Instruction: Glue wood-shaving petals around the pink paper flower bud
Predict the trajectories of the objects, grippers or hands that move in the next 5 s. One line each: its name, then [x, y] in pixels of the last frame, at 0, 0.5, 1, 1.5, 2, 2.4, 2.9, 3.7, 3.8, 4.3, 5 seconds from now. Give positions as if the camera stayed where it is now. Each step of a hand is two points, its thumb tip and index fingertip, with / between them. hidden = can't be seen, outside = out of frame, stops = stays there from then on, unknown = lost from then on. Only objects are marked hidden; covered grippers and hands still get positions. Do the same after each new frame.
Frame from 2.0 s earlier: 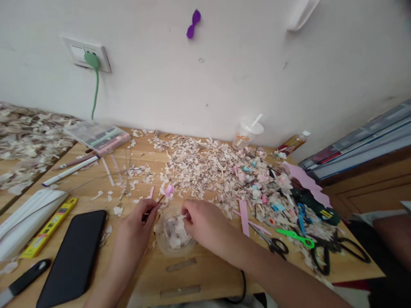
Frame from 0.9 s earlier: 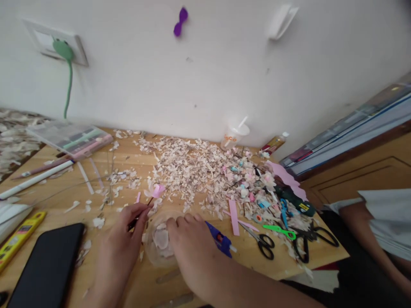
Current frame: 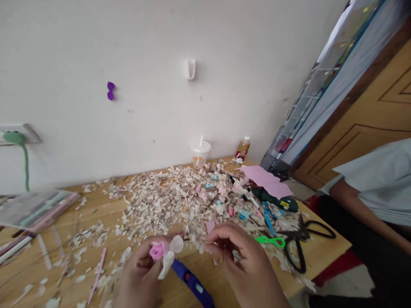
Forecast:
pink paper flower on a stem: [158, 251] [184, 296] [191, 293] [185, 253] [170, 243] [166, 235] [167, 238] [176, 248] [179, 252] [183, 260] [186, 261]
pale wood-shaving petal: [202, 248] [225, 261] [219, 280] [237, 235] [233, 283] [216, 277] [221, 276] [196, 265] [191, 268] [184, 273] [184, 271]
left hand: [175, 248]/[172, 246] [171, 260]/[183, 258] [165, 264]/[183, 259] [161, 267]/[169, 252] [174, 270]/[168, 273] [172, 256]/[165, 259] [169, 256]/[162, 259] [180, 268]/[171, 274] [181, 273]/[170, 279] [177, 284]/[171, 279] [174, 281]/[173, 276]
right hand: [209, 243]/[207, 251] [228, 251]/[230, 254] [224, 268]/[223, 269] [249, 238]/[247, 242] [230, 267]/[235, 284] [227, 269]/[219, 277] [226, 273]/[222, 279] [207, 270]/[203, 278] [203, 275]/[194, 283] [194, 284]/[180, 287] [195, 283]/[182, 283]

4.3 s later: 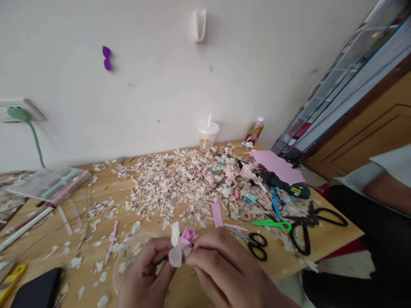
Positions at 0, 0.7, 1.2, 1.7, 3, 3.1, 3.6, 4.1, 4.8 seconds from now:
pink paper flower on a stem: [187, 236] [190, 237] [189, 236] [172, 226] [176, 250] [176, 248] [179, 241] [178, 238] [177, 223]
pale wood-shaving petal: [187, 251] [188, 249] [188, 248] [179, 239] [190, 249] [190, 252] [189, 247] [188, 247] [182, 230]
left hand: [181, 257]/[175, 251] [178, 253]/[178, 249] [179, 255]/[178, 248] [183, 247]/[176, 241] [183, 247]/[181, 243] [182, 248]/[180, 241] [177, 241]/[178, 236] [174, 241]/[176, 237] [180, 238]/[179, 237]
right hand: [198, 262]/[184, 263] [200, 261]/[186, 259] [200, 259]/[185, 258] [200, 260]/[194, 260] [200, 259]/[191, 255] [203, 259]/[193, 252] [202, 255]/[192, 253] [205, 247]/[198, 243] [217, 242]/[204, 231]

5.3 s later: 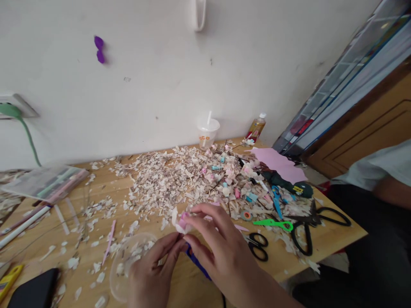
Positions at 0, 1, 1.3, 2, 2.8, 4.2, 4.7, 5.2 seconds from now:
pink paper flower on a stem: [183, 220] [180, 220] [183, 223] [178, 222] [178, 222] [160, 224] [170, 225] [172, 226]
left hand: [178, 243]/[178, 236] [176, 241]/[176, 235] [175, 244]/[176, 237] [176, 243]/[174, 239] [179, 242]/[174, 240] [142, 249]/[147, 234] [152, 262]/[157, 238] [151, 259]/[158, 237]
right hand: [193, 234]/[183, 220] [192, 235]/[187, 229] [186, 242]/[180, 234] [193, 236]/[185, 226] [191, 238]/[186, 232] [198, 280]/[195, 269] [189, 276]/[189, 265] [194, 276]/[189, 272]

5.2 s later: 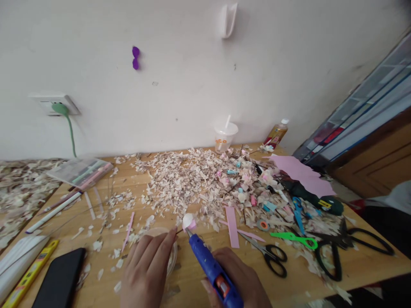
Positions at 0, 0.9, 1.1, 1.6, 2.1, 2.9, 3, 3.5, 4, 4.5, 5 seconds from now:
left hand: [170, 252]/[177, 232] [169, 250]/[175, 232] [169, 251]/[175, 233] [168, 253]/[175, 235] [173, 249]/[176, 238] stops
right hand: [210, 276]/[206, 270] [212, 281]/[209, 275] [210, 279]/[207, 273] [211, 273]/[213, 276] [213, 274]/[216, 277] [213, 276]/[220, 280] [213, 278]/[219, 281] [211, 281]/[217, 282] [216, 279]/[217, 283] [213, 280]/[214, 283] [212, 281]/[217, 287]

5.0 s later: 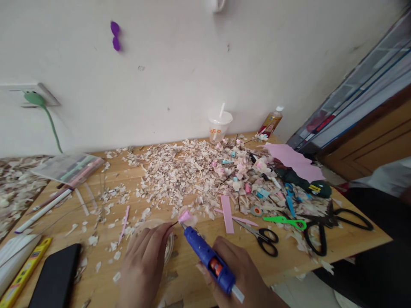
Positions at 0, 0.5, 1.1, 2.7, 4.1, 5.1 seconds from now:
pink paper flower on a stem: [184, 216] [183, 215] [181, 214] [94, 224] [159, 213] [160, 214]
blue hot glue gun: [208, 258] [207, 258] [206, 259] [200, 282] [200, 282] hidden
left hand: [168, 237]/[171, 228] [168, 233]/[171, 226] [167, 232]/[168, 225] [88, 245]/[89, 240] [155, 232]/[156, 230] [159, 230]/[157, 230]

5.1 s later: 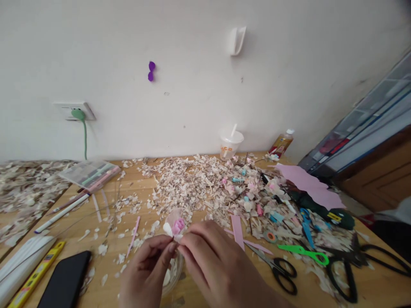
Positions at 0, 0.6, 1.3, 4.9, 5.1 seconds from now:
pink paper flower on a stem: [178, 226] [179, 225] [179, 226] [131, 230] [136, 230]
left hand: [178, 242]/[174, 242] [181, 242]/[173, 243] [182, 242]/[174, 244] [121, 249]/[123, 242] [124, 251]/[126, 244]
right hand: [187, 246]/[179, 249] [190, 249]/[180, 255] [192, 250]/[181, 251] [170, 264]/[166, 271] [172, 257]/[168, 264]

